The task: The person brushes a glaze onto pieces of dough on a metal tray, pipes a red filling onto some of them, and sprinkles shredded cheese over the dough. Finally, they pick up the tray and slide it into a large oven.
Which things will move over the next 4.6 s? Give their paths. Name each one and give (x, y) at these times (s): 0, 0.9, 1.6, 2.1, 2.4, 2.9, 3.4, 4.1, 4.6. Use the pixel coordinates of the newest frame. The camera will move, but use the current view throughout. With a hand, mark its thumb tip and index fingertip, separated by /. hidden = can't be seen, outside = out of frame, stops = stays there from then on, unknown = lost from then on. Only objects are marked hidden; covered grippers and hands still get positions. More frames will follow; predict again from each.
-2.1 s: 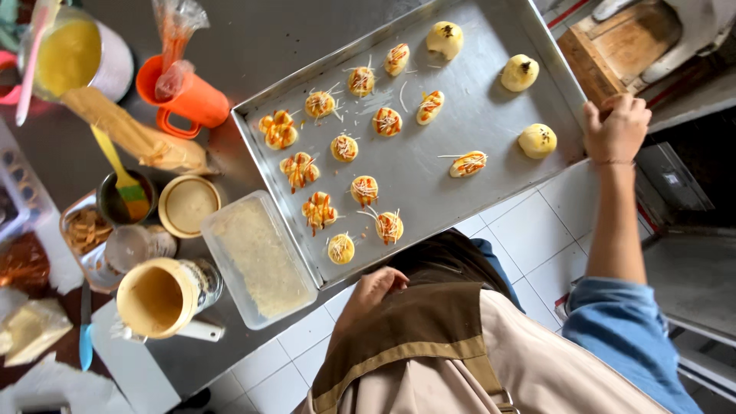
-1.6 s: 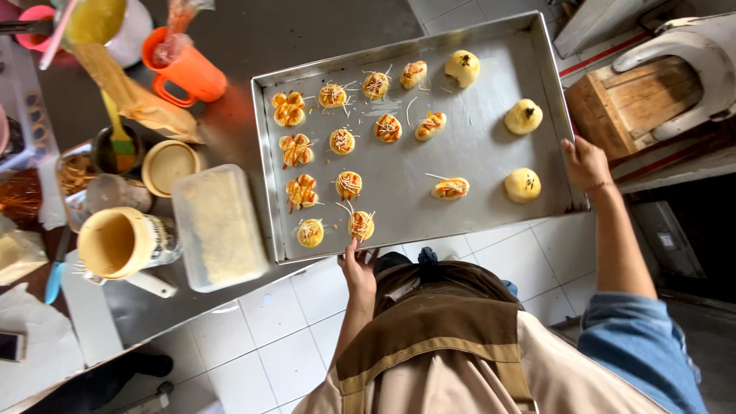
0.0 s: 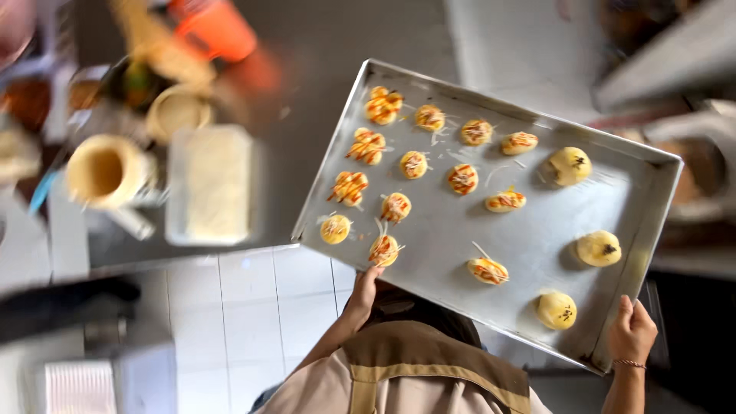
metal baking tray with dough pieces: (489, 209) (349, 156) stops
brown paper pouch: (161, 48) (99, 70) (61, 93) (117, 76) (131, 77) (39, 83) outside stops
left hand: (376, 269)/(383, 262) (133, 118)/(94, 89) (62, 95)/(74, 91) (72, 90)/(71, 92) (103, 94)/(103, 94) (39, 95)/(34, 96) (72, 209)/(43, 200) (76, 226)/(51, 219) (76, 226)/(48, 217)
right hand: (623, 296)/(614, 304) (504, 131)/(504, 126) (29, 97)/(25, 87) (149, 124)/(146, 120) (156, 126)/(154, 122) (102, 42)/(109, 38) (225, 105)/(233, 105) (223, 146)/(232, 145) (223, 191)/(229, 187)

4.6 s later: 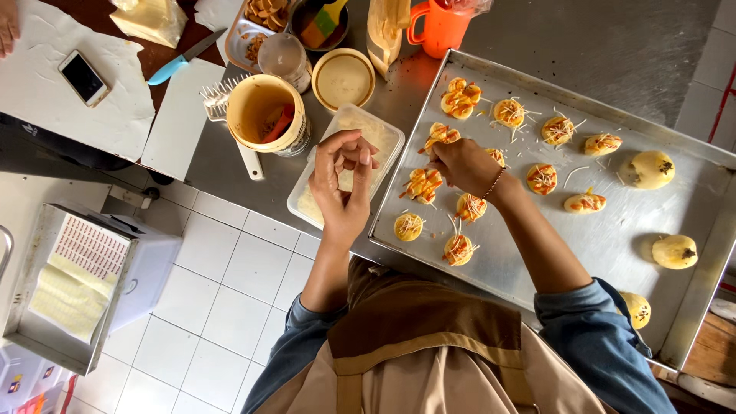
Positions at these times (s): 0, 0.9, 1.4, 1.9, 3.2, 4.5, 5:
left hand: (365, 152)/(358, 134) (380, 161)/(373, 145) (384, 164)/(380, 147) (378, 174)/(373, 158) (374, 186)/(369, 174) (376, 198)/(369, 184) (370, 201)/(367, 189)
right hand: (430, 165)/(437, 164) (404, 217)/(410, 213) (441, 198)/(437, 191) (527, 92)/(530, 95) (507, 148)/(514, 151) (503, 187)/(506, 190) (477, 196)/(486, 198)

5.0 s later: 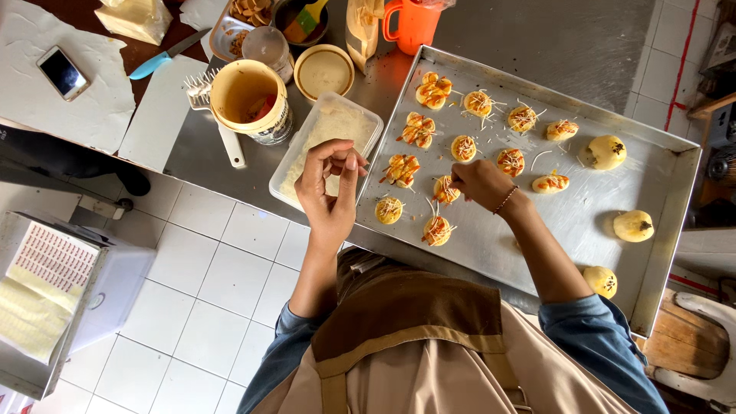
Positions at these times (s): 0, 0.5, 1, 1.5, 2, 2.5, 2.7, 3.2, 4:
metal baking tray with dough pieces: (527, 186) (527, 186) (527, 186) (527, 186) (527, 186) (527, 186) (527, 186) (527, 186) (537, 202)
left hand: (352, 157)/(349, 145) (359, 155)/(356, 143) (360, 154)/(359, 142) (362, 154)/(359, 142) (407, 159)/(409, 148) (374, 167)/(373, 156) (382, 169)/(382, 157) (381, 201)/(385, 200) (444, 263)/(440, 255)
right hand: (451, 182)/(458, 184) (458, 220)/(461, 221) (558, 163)/(562, 170) (565, 136)/(571, 140) (546, 219)/(550, 222) (511, 112)/(509, 114) (482, 113)/(485, 118) (425, 250)/(423, 229) (650, 286)/(643, 294)

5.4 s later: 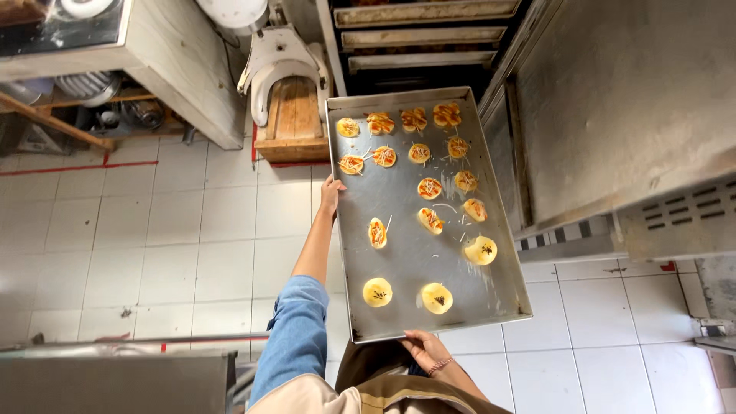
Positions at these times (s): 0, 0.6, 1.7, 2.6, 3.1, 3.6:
metal baking tray with dough pieces: (422, 209) (414, 194) (358, 175) hidden hidden hidden
large steel oven door: (621, 115) (621, 115) (550, 160) (449, 142) (513, 46) outside
left hand: (342, 179)/(346, 176) (341, 178)/(345, 171) (332, 185)/(292, 191) (353, 227)/(316, 220) (379, 129)/(336, 135) (398, 71)/(369, 76)
right hand: (407, 331)/(405, 330) (415, 288)/(411, 288) (612, 281)/(632, 279) (490, 281)/(484, 276) (523, 191)/(513, 187) (506, 127)/(501, 129)

